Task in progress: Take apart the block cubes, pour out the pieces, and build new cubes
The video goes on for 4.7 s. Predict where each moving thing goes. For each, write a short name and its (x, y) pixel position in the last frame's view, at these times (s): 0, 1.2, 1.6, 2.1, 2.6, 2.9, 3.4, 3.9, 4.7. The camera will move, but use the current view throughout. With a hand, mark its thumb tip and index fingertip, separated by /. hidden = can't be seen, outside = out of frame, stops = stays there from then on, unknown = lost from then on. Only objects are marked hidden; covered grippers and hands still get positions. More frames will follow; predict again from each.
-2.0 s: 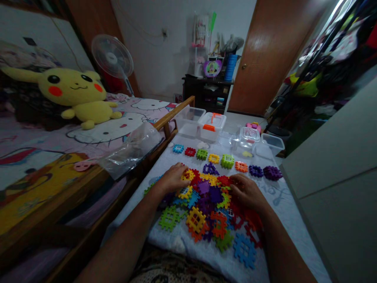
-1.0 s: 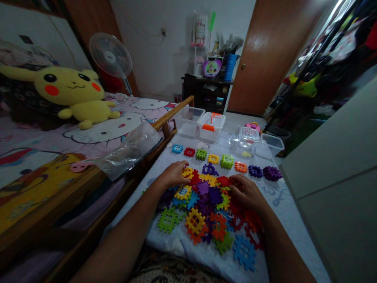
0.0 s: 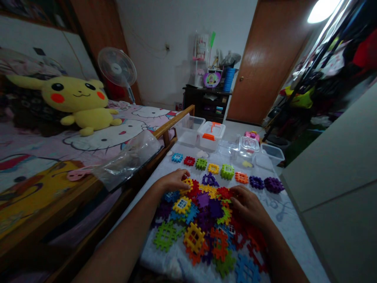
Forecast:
yellow window block piece: (187, 183) (187, 185) (186, 186) (186, 185) (185, 186) (185, 186) (213, 166) stops
left hand: (189, 189)/(189, 179) (189, 194)/(187, 185) (187, 195)/(184, 187) (186, 194)/(183, 186) (187, 193)/(182, 187) (186, 192)/(182, 186) (211, 173)/(212, 162) (215, 174)/(215, 167) (209, 181)/(217, 183)

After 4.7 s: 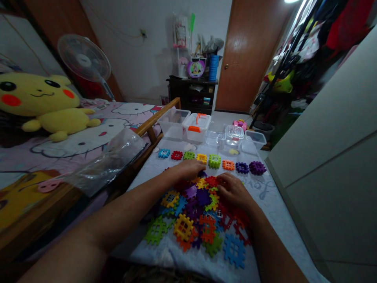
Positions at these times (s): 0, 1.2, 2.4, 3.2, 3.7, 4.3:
red square block piece: hidden (167, 175) (167, 175) (167, 175) (169, 172) (172, 169)
left hand: (197, 172)/(205, 173) (177, 178)/(184, 173) (153, 230)/(155, 221) (170, 187)/(169, 185) (168, 178)/(169, 169) (173, 174)/(175, 170)

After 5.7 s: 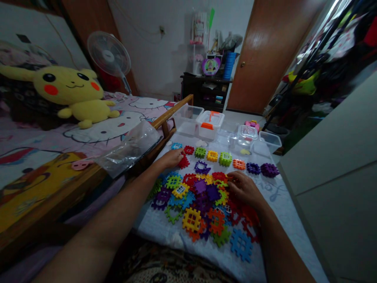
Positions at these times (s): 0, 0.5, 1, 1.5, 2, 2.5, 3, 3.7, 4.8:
red square block piece: (184, 161) (183, 162) (185, 163) (185, 162) (189, 151) stops
red open-frame block piece: hidden hidden hidden hidden hidden hidden hidden (190, 177) (187, 168)
left hand: (182, 156)/(184, 157) (181, 168)/(182, 158) (186, 167)/(183, 160) (186, 167)/(182, 162) (186, 158)/(187, 151) (186, 153)/(192, 149) (187, 153)/(196, 143) (186, 180)/(192, 175) (182, 176)/(190, 167)

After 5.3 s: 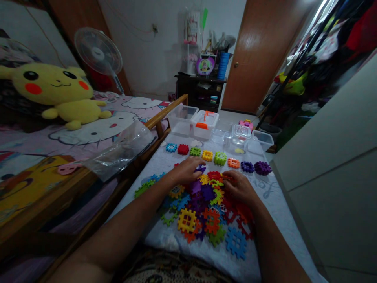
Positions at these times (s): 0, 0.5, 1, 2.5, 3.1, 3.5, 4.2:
red open-frame block piece: (177, 166) (177, 166) hidden (181, 166) (185, 149) (185, 148) hidden
red lattice block piece: (214, 175) (218, 175) (202, 161) (181, 163) (185, 146) stops
left hand: (200, 172)/(205, 166) (214, 180)/(218, 171) (201, 168)/(207, 156) (178, 170)/(182, 162) (179, 152)/(184, 146) (179, 151)/(186, 147) (185, 156)/(194, 147)

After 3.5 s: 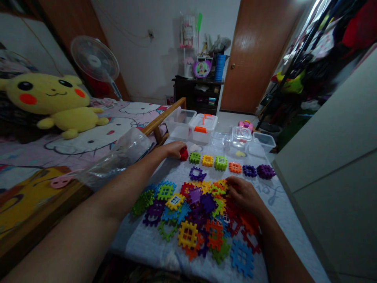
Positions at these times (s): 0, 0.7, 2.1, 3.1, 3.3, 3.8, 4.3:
dark purple open-frame block piece: (196, 173) (196, 173) (211, 180) (229, 188) (229, 191) hidden hidden
left hand: (178, 157)/(185, 152) (184, 163)/(193, 153) (208, 173)/(211, 171) (169, 179)/(168, 175) (171, 180)/(169, 176) (177, 175)/(176, 173) (173, 178)/(171, 174)
right hand: (230, 188)/(226, 186) (231, 188)/(225, 185) (225, 187)/(225, 170) (227, 194)/(223, 181) (227, 195)/(224, 183) (210, 216)/(207, 195) (220, 199)/(219, 197)

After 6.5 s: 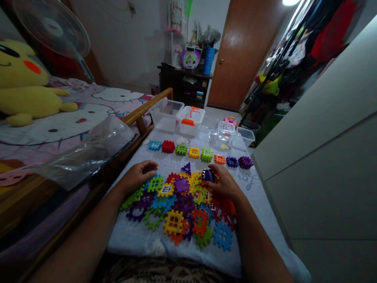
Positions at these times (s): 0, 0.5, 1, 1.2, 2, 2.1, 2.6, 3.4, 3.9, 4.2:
dark purple solid block piece: (208, 176) (218, 168) (233, 160) stops
red block piece with white window: hidden hidden (220, 192) (220, 192) (220, 192) (220, 192) (220, 192) (220, 192) (219, 191) (222, 184)
right hand: (206, 183)/(207, 168) (217, 175)/(216, 159) (235, 164)/(231, 151) (235, 165)/(231, 152) (233, 167)/(230, 150) (232, 166)/(231, 150) (231, 182)/(225, 174) (234, 182)/(231, 177) (224, 196)/(222, 192) (227, 181)/(223, 180)

